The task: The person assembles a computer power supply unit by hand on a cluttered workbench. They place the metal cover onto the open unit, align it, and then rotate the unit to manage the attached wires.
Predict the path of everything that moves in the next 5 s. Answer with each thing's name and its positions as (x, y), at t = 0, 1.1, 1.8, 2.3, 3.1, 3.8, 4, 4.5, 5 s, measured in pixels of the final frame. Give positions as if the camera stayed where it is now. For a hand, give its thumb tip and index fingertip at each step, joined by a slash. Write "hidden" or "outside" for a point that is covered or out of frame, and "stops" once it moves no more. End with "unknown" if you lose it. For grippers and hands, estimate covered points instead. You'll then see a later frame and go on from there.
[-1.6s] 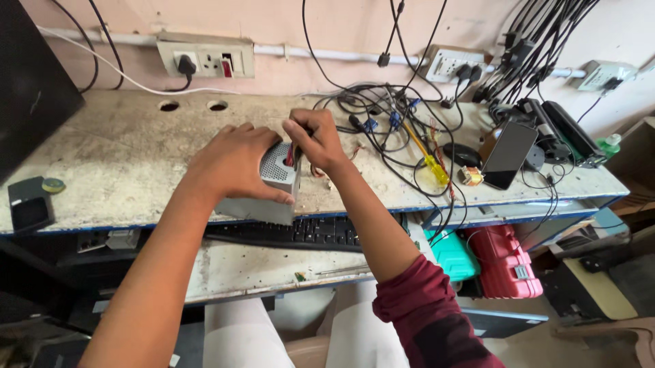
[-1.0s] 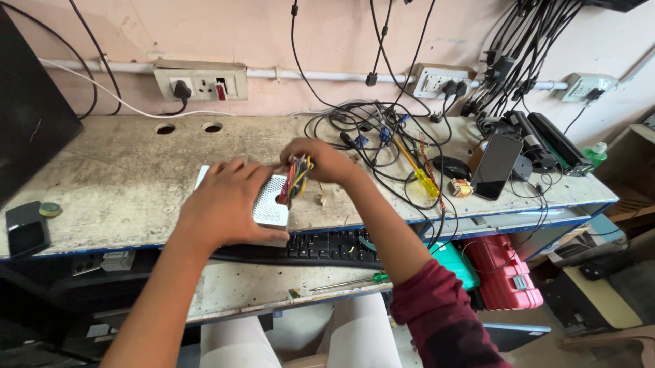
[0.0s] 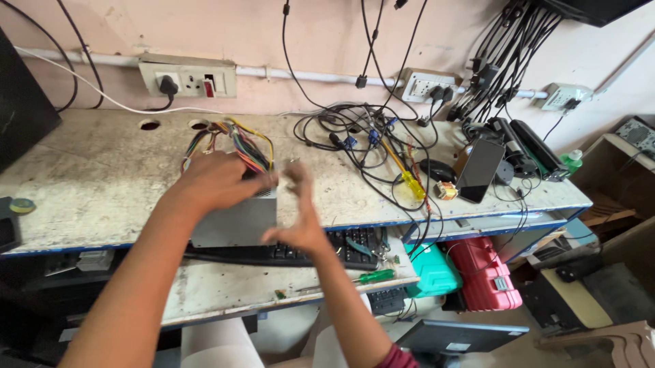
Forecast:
grey metal power supply unit with coloured wires: (237, 213) (250, 183) (251, 180) (251, 174) (258, 169) (257, 156) (258, 155) (257, 154) (242, 163)
left hand: (277, 184)/(255, 176) (280, 180)/(248, 143) (278, 178)/(249, 140) (255, 150)/(255, 138) (268, 132)/(255, 132) (274, 131)/(252, 117) (270, 132)/(254, 121) (273, 139)/(260, 114) (253, 200)/(233, 124)
right hand: (257, 241)/(297, 161) (246, 207)/(276, 164) (252, 206)/(281, 160) (300, 153)/(303, 145) (274, 188)/(283, 146) (279, 164)/(286, 144) (277, 172)/(286, 143) (278, 183)/(284, 148) (277, 181)/(283, 142)

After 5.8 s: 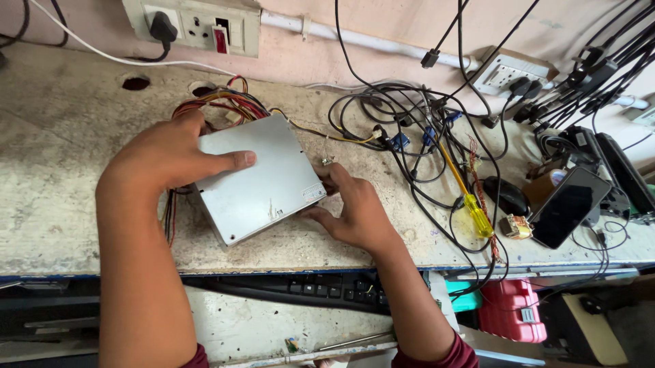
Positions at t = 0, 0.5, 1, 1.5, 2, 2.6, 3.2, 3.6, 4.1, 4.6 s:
grey metal power supply unit with coloured wires: (258, 179) (275, 189) (274, 176) (273, 185) (269, 190) (267, 194) (263, 193) (265, 194) (269, 189) (273, 190)
left hand: (251, 171)/(200, 138) (260, 189)/(217, 181) (251, 192)/(221, 163) (257, 217)/(234, 136) (260, 240)/(250, 188) (256, 240)/(239, 176) (251, 237)/(240, 191) (256, 244)/(243, 182) (264, 235)/(253, 187) (264, 236)/(261, 188)
right hand: (301, 216)/(314, 168) (328, 189)/(331, 181) (325, 184)/(328, 168) (309, 232)/(330, 168) (307, 254)/(322, 156) (314, 261)/(325, 173) (316, 243)/(322, 171) (314, 246)/(331, 151) (315, 234)/(320, 169) (306, 238)/(309, 208)

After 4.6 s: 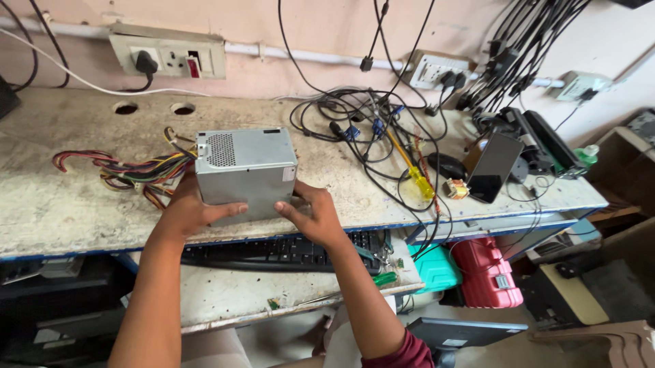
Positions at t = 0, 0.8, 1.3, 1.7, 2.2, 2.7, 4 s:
yellow-handled screwdriver: (414, 173) (414, 173) (414, 173) (414, 173) (414, 173) (414, 173) (437, 158)
left hand: (244, 211)/(238, 175) (244, 200)/(228, 160) (207, 172)/(209, 138) (189, 168)/(209, 139) (199, 164)/(197, 177) (203, 179)/(205, 151) (201, 183)/(219, 171)
right hand: (276, 205)/(277, 185) (276, 192)/(278, 173) (283, 189)/(283, 169) (290, 185)/(290, 189) (294, 174)/(293, 190) (283, 188)/(286, 197) (449, 171)/(461, 160)

